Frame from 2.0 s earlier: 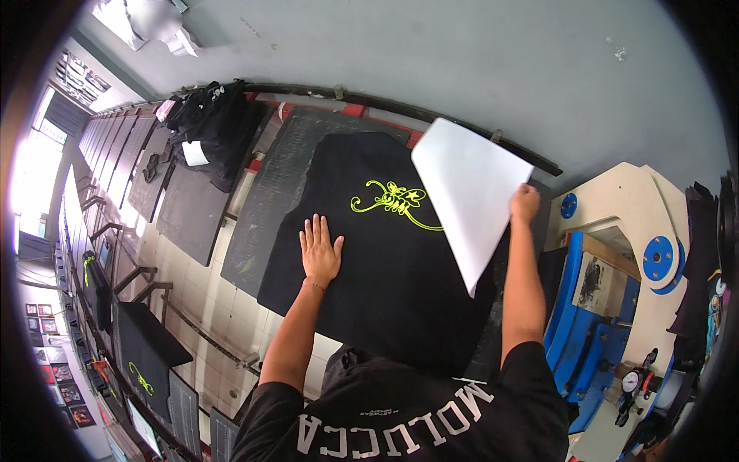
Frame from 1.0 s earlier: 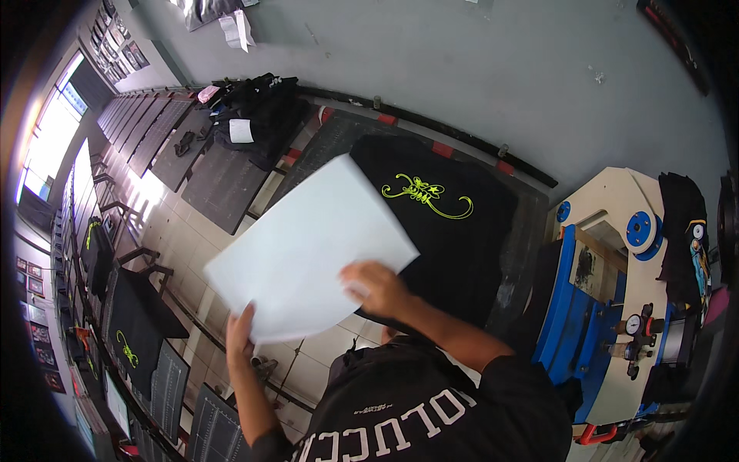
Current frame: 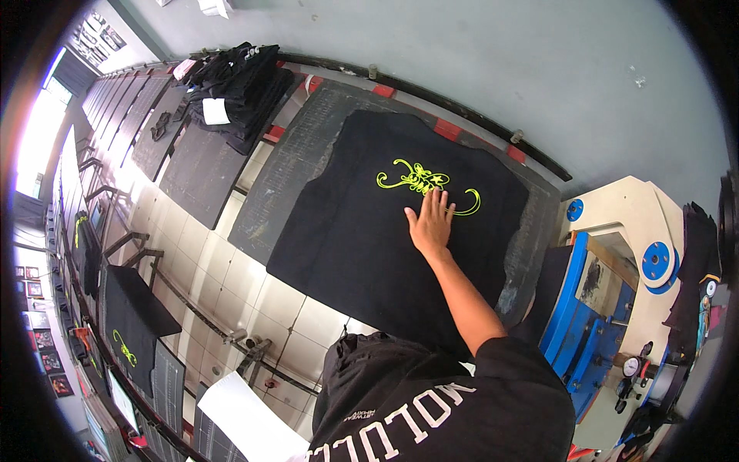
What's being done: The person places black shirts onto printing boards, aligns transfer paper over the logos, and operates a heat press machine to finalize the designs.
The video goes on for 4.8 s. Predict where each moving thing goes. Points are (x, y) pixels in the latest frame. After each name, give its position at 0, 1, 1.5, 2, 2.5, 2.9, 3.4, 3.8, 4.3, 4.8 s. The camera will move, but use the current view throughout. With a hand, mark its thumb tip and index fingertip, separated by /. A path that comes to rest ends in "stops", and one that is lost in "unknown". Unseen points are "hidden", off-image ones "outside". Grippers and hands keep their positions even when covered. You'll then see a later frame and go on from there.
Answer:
white transfer paper sheet: (248, 422) (286, 459) (246, 447) stops
blue and cream heat press head with red handle: (624, 346) (624, 346) (624, 346) (624, 346) (607, 382) (604, 388) (607, 390) stops
left hand: (290, 403)/(289, 405) outside (256, 387)/(250, 383) (389, 369)/(392, 363) (442, 402)/(443, 385) (453, 397)/(454, 380) (450, 408)/(448, 405) (450, 414)/(451, 410) (447, 405)/(437, 404) (443, 396)/(436, 399)
right hand: (412, 207)/(436, 188) (332, 303)/(341, 276) (486, 418)/(501, 392) (592, 440)/(597, 435) (578, 446)/(574, 438) stops

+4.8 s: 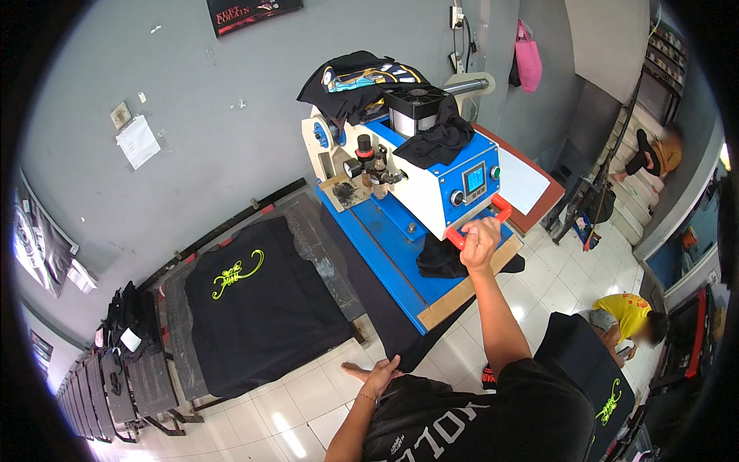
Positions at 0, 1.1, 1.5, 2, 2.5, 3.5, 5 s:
white transfer paper sheet: hidden (341, 219) (341, 219) (341, 219) (341, 219) (339, 208) (195, 284)
black shirt with neon green logo: (381, 306) (381, 306) (381, 306) (381, 306) (381, 306) (379, 256) (223, 331)
blue and cream heat press head with red handle: (408, 193) (405, 186) (421, 174) (474, 150) (486, 139) (444, 153) (444, 153)
left hand: (396, 356)/(401, 365) (400, 357)/(402, 368) (378, 354)/(374, 350) (504, 384)/(516, 358) (345, 298)/(339, 287) (323, 327)/(326, 322) (190, 383)/(194, 386)
right hand: (472, 228)/(468, 231) (472, 238)/(470, 238) (495, 207)/(491, 210) (526, 169)/(524, 170) (526, 172)/(534, 163) (510, 223)/(501, 221) (312, 321)/(314, 322)

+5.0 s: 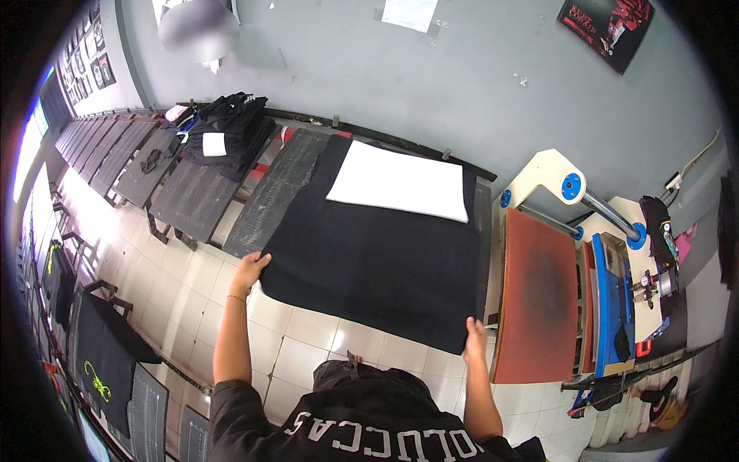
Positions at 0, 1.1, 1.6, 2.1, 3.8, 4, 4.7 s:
white transfer paper sheet: (400, 181) (324, 184) stops
black shirt with neon green logo: (375, 248) (370, 264) stops
black shirt with neon green logo: outside outside outside outside outside (606, 359) (556, 278)
left hand: (268, 257)/(270, 264) (266, 310)/(267, 311) (406, 380)/(403, 378) outside (536, 405)/(541, 396) (595, 261)/(578, 236) (398, 302)/(409, 283)
right hand: (471, 317)/(464, 316) (419, 361)/(422, 360) (411, 451)/(421, 451) outside unknown

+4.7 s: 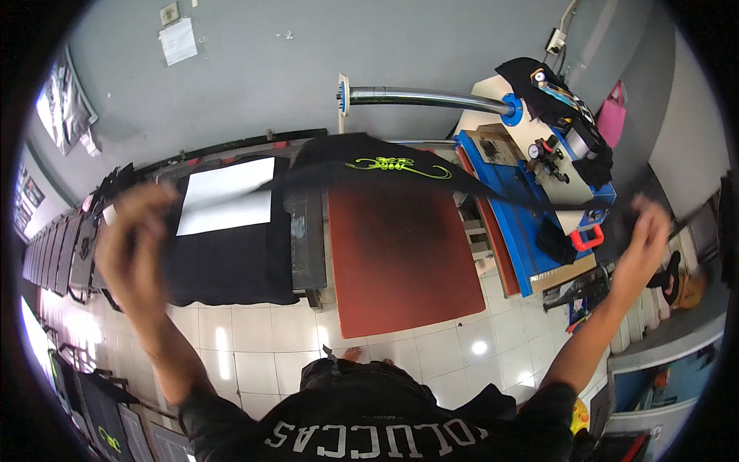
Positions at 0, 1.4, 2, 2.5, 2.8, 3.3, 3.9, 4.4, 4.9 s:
white transfer paper sheet: hidden outside (225, 265) (386, 187) (382, 203) (442, 200) stops
black shirt with neon green logo: (387, 171) (395, 272) stops
blue and cream heat press head with red handle: (548, 185) (548, 185) (548, 185) (548, 185) (548, 185) (545, 186) (535, 186) (537, 187) (526, 186)
left hand: (154, 219)/(157, 203) outside (260, 275)/(248, 252) (384, 236)/(400, 219) (385, 241)/(399, 227) (402, 271)/(398, 246) (571, 267)/(570, 228) (573, 268)/(568, 226) (550, 295)/(554, 265)
right hand: (646, 213)/(642, 205) (458, 347)/(461, 344) (433, 362)/(436, 354) (483, 365)/(485, 357) (564, 297)/(570, 283) (562, 241)/(577, 238) (600, 238)/(610, 221) stops

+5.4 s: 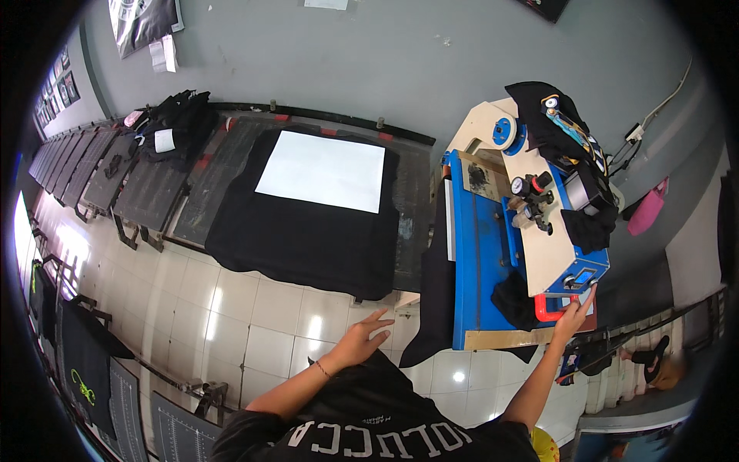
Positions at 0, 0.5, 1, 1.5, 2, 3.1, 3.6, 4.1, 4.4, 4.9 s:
white transfer paper sheet: (322, 170) (322, 170) (321, 171) (335, 174) (387, 172) (244, 189) (234, 233) (220, 244) (188, 303) (209, 428)
blue and cream heat press head with red handle: (525, 229) (519, 209) stops
left hand: (386, 336)/(393, 323) (288, 261)/(290, 258) (254, 245)/(244, 232) (246, 211)/(236, 199) unknown
right hand: (579, 301)/(596, 284) (341, 221)/(343, 212) (284, 196)/(285, 192) (326, 167)/(327, 173) (422, 149)/(422, 155) (283, 217)/(284, 202) (347, 153)/(352, 143) (289, 146)/(292, 135) (308, 143)/(316, 130) (375, 162)/(386, 163)

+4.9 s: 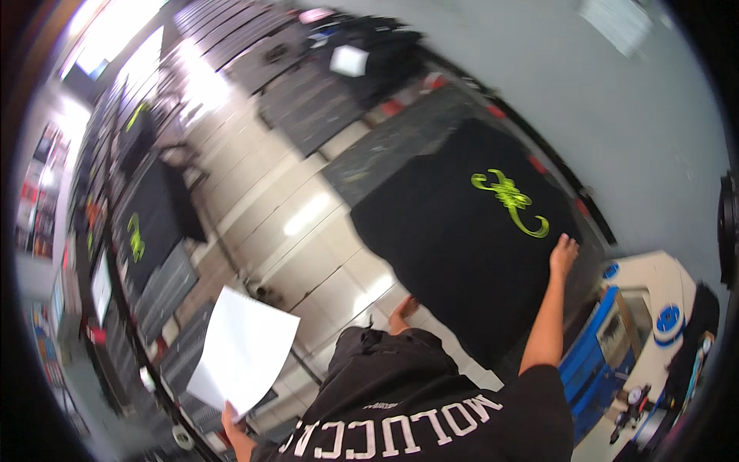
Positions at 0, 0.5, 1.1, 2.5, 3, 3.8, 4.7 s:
white transfer paper sheet: (244, 350) (233, 382) (212, 362) hidden hidden hidden hidden
blue and cream heat press head with red handle: (629, 381) (629, 381) (629, 381) (603, 418) stops
left hand: (227, 402)/(234, 401) (244, 425)/(245, 427) (308, 306)/(297, 289) (442, 413)/(430, 408) (443, 408)/(428, 402) stops
right hand: (563, 234)/(570, 238) (489, 273)/(502, 258) outside outside stops

